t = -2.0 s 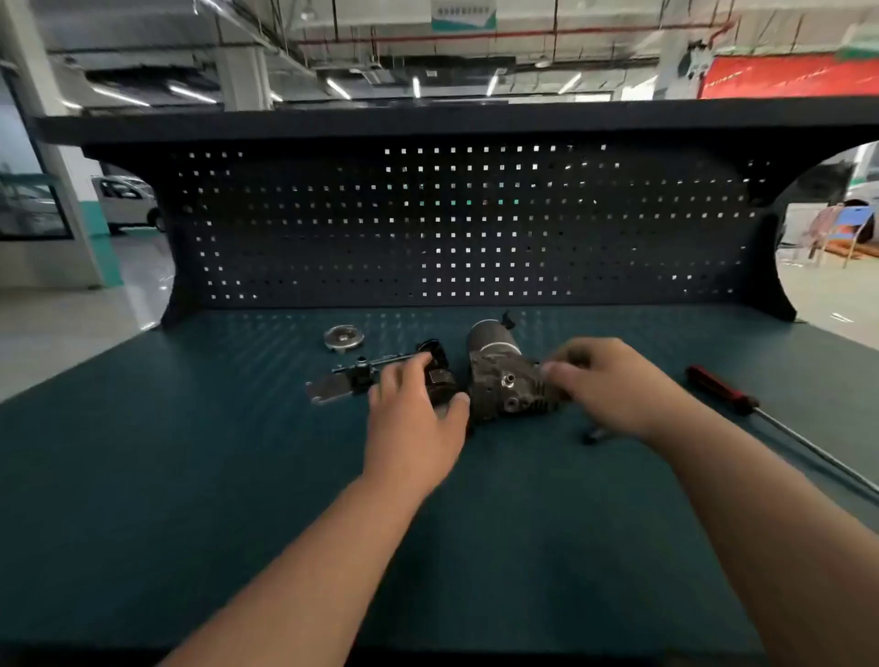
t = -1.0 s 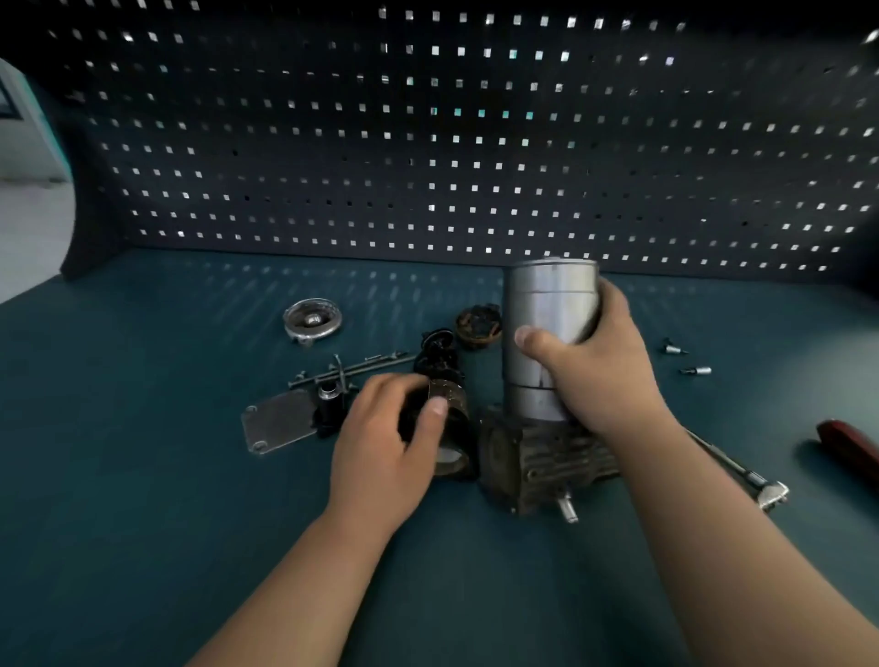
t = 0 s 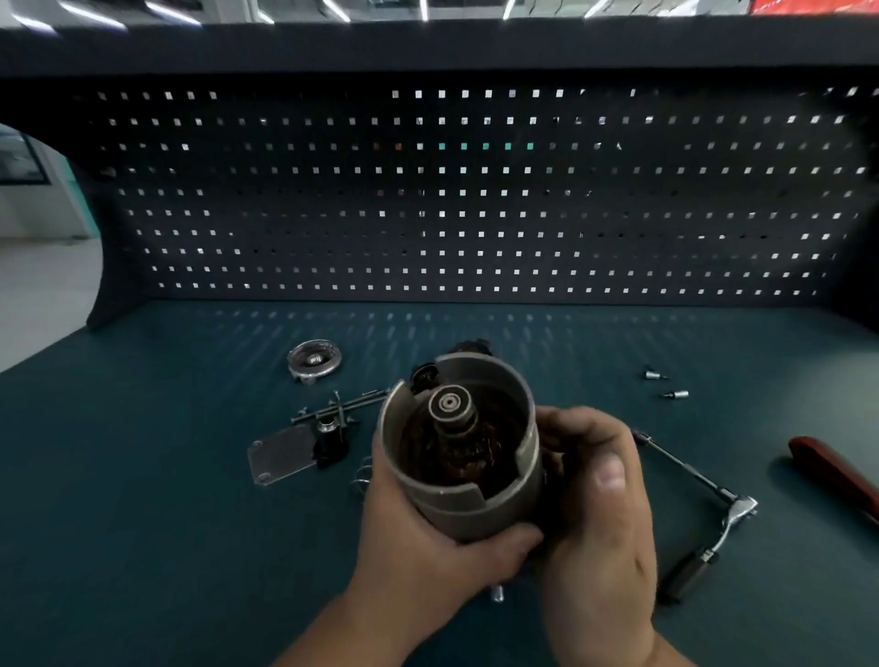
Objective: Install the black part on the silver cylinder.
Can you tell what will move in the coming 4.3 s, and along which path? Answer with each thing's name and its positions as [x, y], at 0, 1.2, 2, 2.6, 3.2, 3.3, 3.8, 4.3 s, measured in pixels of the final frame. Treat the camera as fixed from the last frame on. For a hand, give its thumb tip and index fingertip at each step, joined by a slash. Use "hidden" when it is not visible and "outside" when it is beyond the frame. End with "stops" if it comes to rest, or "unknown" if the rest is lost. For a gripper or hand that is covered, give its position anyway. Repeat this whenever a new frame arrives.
silver cylinder with metal base: [464, 468] [318, 486] [306, 499] [317, 490] [321, 497] [321, 495] [326, 496] [371, 479]
black cylindrical plastic part: [424, 375] [424, 375] [424, 375] [424, 375] [417, 416] [435, 403] [497, 408] [482, 435]
metal coil spring: [363, 477] [363, 477] [188, 484] [162, 514] stops
left hand: [530, 546]/[447, 423] [342, 496]/[311, 400] [231, 491]/[182, 464] [267, 425]/[256, 353] [331, 457]/[292, 384] [331, 462]/[294, 385] [323, 459]/[293, 392] [388, 429]/[352, 372]
right hand: [589, 440]/[545, 420] [445, 374]/[433, 389] [287, 481]/[318, 354] [308, 430]/[304, 360] [381, 389]/[417, 398] [414, 379]/[436, 377] [523, 352]/[456, 364] [479, 412]/[491, 347]

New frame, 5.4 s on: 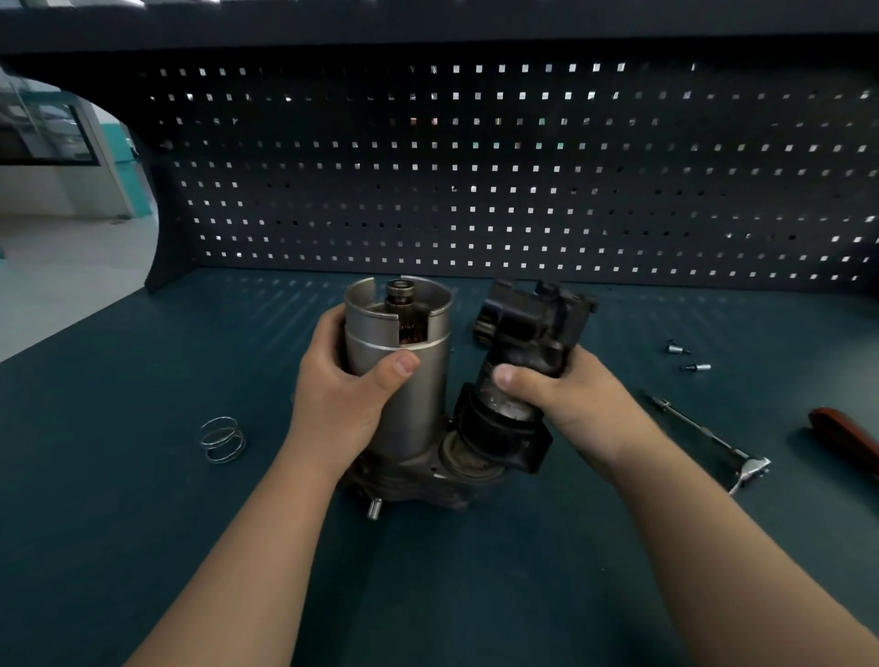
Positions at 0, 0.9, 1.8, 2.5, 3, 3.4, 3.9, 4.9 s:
silver cylinder with metal base: [407, 402] [401, 408] [399, 405] [399, 407] [399, 409] [396, 413] [398, 415] [333, 329]
black cylindrical plastic part: [519, 374] [489, 383] [482, 397] [495, 367] [495, 387] [488, 396] [476, 409] [393, 430]
left hand: [414, 361]/[383, 311] [417, 363]/[376, 312] [395, 349]/[374, 314] [400, 360]/[374, 317] [396, 363]/[374, 320] [399, 365]/[371, 318] [390, 354]/[371, 316] [404, 483]/[320, 341]
right hand: [494, 379]/[492, 355] [464, 385]/[504, 328] [451, 422]/[469, 346] [463, 365]/[509, 318] [472, 397]/[499, 346] [457, 446]/[469, 387] [448, 472]/[454, 380] [459, 381]/[433, 393]

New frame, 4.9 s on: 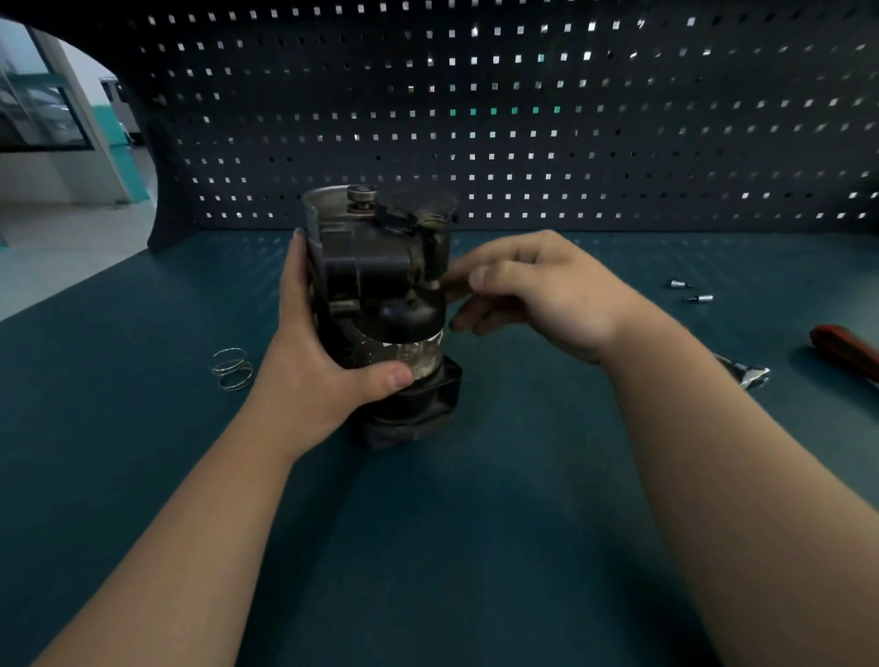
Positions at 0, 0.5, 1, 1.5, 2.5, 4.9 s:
silver cylinder with metal base: [336, 227] [339, 195] [353, 276] [444, 270] [550, 250] [563, 196]
black cylindrical plastic part: [398, 316] [353, 291] [277, 289] [381, 280] [483, 265] [520, 266]
left hand: [411, 367]/[324, 252] [346, 345]/[325, 283] [287, 281]/[283, 267] [408, 284]/[395, 263] [515, 284]/[497, 256] [553, 282]/[527, 277]
right hand: [461, 277]/[436, 285] [391, 166]/[371, 211] [338, 174]/[328, 193] [410, 155]/[433, 203] [558, 153]/[556, 198] [589, 256]/[570, 233]

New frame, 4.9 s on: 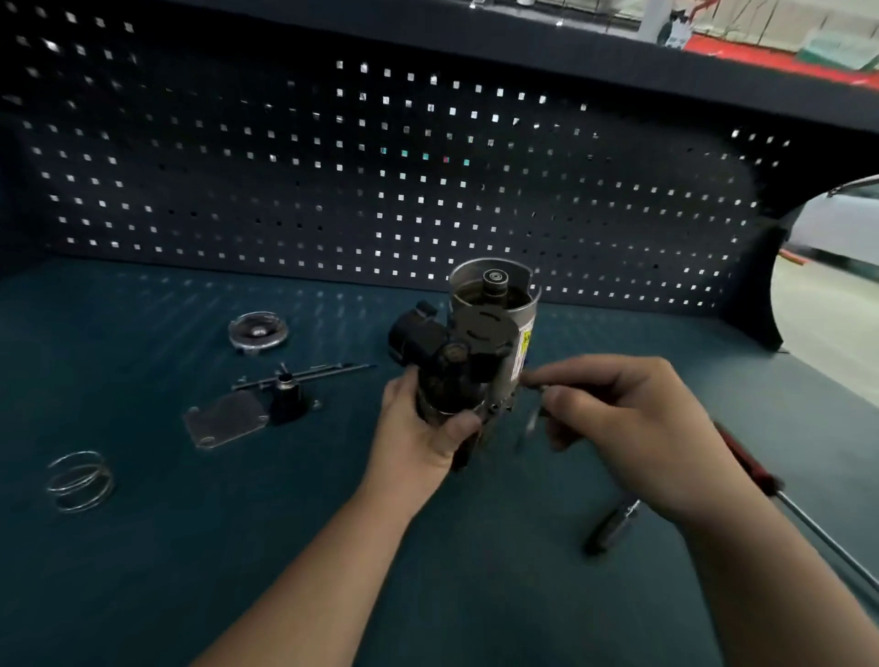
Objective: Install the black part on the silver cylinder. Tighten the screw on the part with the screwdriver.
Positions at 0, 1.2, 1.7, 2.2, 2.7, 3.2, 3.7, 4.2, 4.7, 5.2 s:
silver cylinder with metal base: [505, 330] [569, 427] [546, 406] [473, 364] [460, 353] [470, 349] [467, 356] [473, 361] [466, 354] [445, 357]
black cylindrical plastic part: [453, 374] [570, 497] [533, 465] [407, 369] [391, 352] [414, 351] [408, 353] [422, 360] [404, 359] [373, 366]
long thin metal screw: [533, 417] [668, 438] [609, 365] [406, 266] [406, 268] [405, 269] [399, 265] [409, 263] [400, 265] [373, 271]
left hand: [490, 410]/[457, 374] [548, 544]/[534, 438] [534, 544]/[502, 430] [445, 417]/[417, 385] [420, 385]/[408, 359] [447, 413]/[407, 355] [440, 417]/[417, 349] [453, 426]/[430, 343] [432, 426]/[414, 354] [400, 438]/[396, 373]
right hand: [528, 390]/[514, 376] [693, 443]/[652, 434] [641, 374]/[608, 387] [441, 243]/[429, 261] [396, 260]/[419, 278] [425, 245]/[427, 264] [424, 243]/[424, 264] [431, 242]/[432, 262] [429, 243]/[425, 264] [405, 246]/[407, 264]

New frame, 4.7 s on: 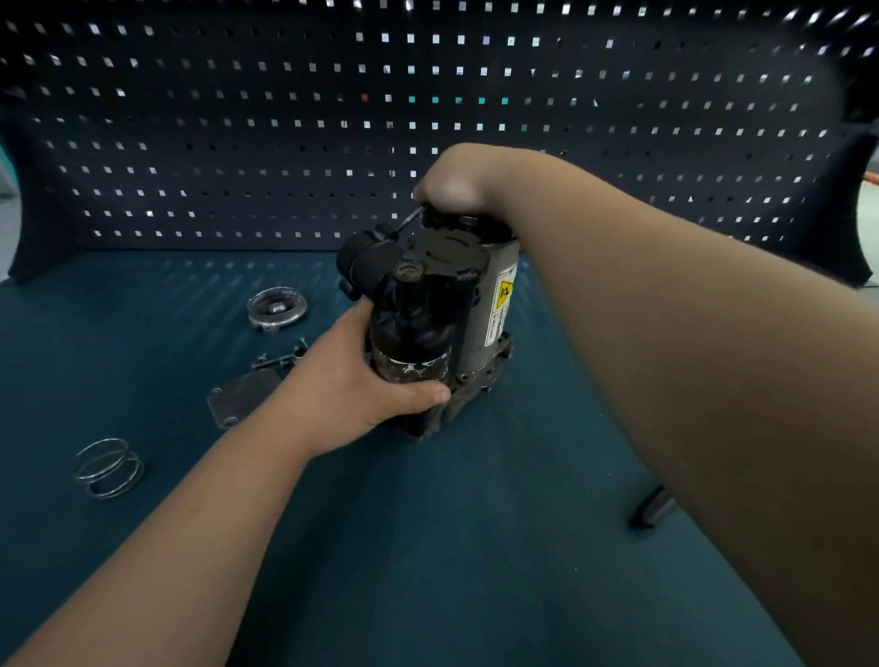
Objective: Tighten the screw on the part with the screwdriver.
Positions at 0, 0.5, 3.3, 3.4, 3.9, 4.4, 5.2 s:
silver cylinder with metal base: [488, 314] [462, 318] [484, 319] stops
black cylindrical plastic part: [415, 323] [382, 334] [418, 340] [415, 338] [457, 334] [456, 331] [457, 327]
long thin metal screw: [408, 220] [376, 229] [441, 132] [488, 112] [493, 238] [498, 380] hidden
left hand: [450, 396]/[427, 318] [418, 411]/[408, 340] [482, 226]/[463, 208] [489, 226]/[446, 200] [517, 230]/[474, 220] [531, 223]/[490, 224] [530, 220]/[495, 232]
right hand: [437, 191]/[436, 216] [409, 196]/[412, 217] [456, 123]/[446, 140] [514, 89]/[498, 119] [499, 373]/[493, 370] [513, 364]/[494, 358] [481, 369]/[513, 378]

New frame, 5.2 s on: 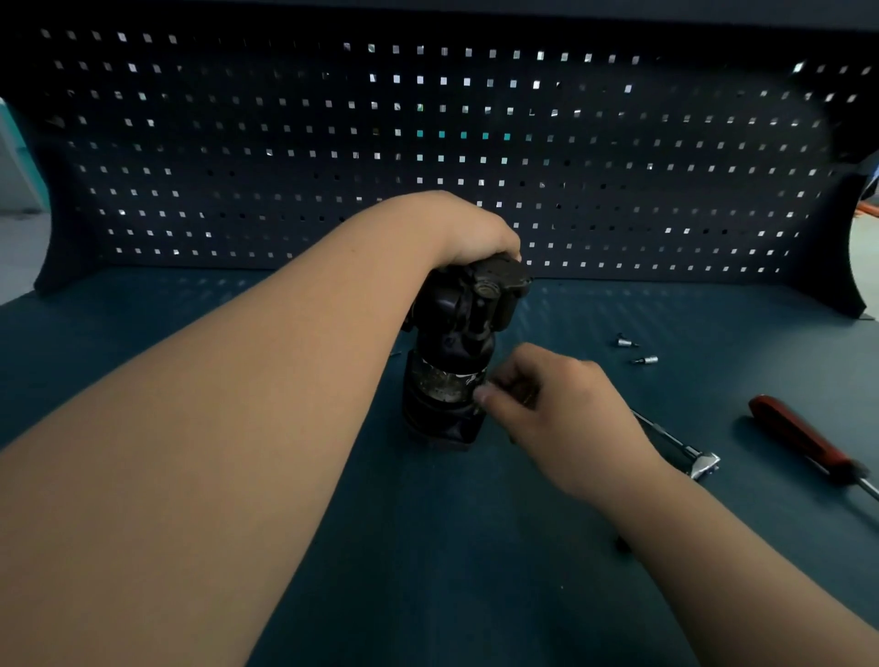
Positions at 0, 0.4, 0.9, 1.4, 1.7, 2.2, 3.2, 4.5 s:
left hand: [523, 250]/[490, 260] [520, 254]/[490, 260] [512, 258]/[499, 287] [507, 260]/[499, 293] [507, 261]/[501, 287] [515, 257]/[501, 281] [519, 254]/[499, 267] [511, 254]/[491, 277]
right hand: [474, 388]/[503, 397] [468, 394]/[489, 400] [449, 399]/[500, 401] [461, 385]/[498, 395] [462, 396]/[489, 397] [466, 389]/[494, 393] [458, 391]/[485, 395] [470, 389]/[497, 401]

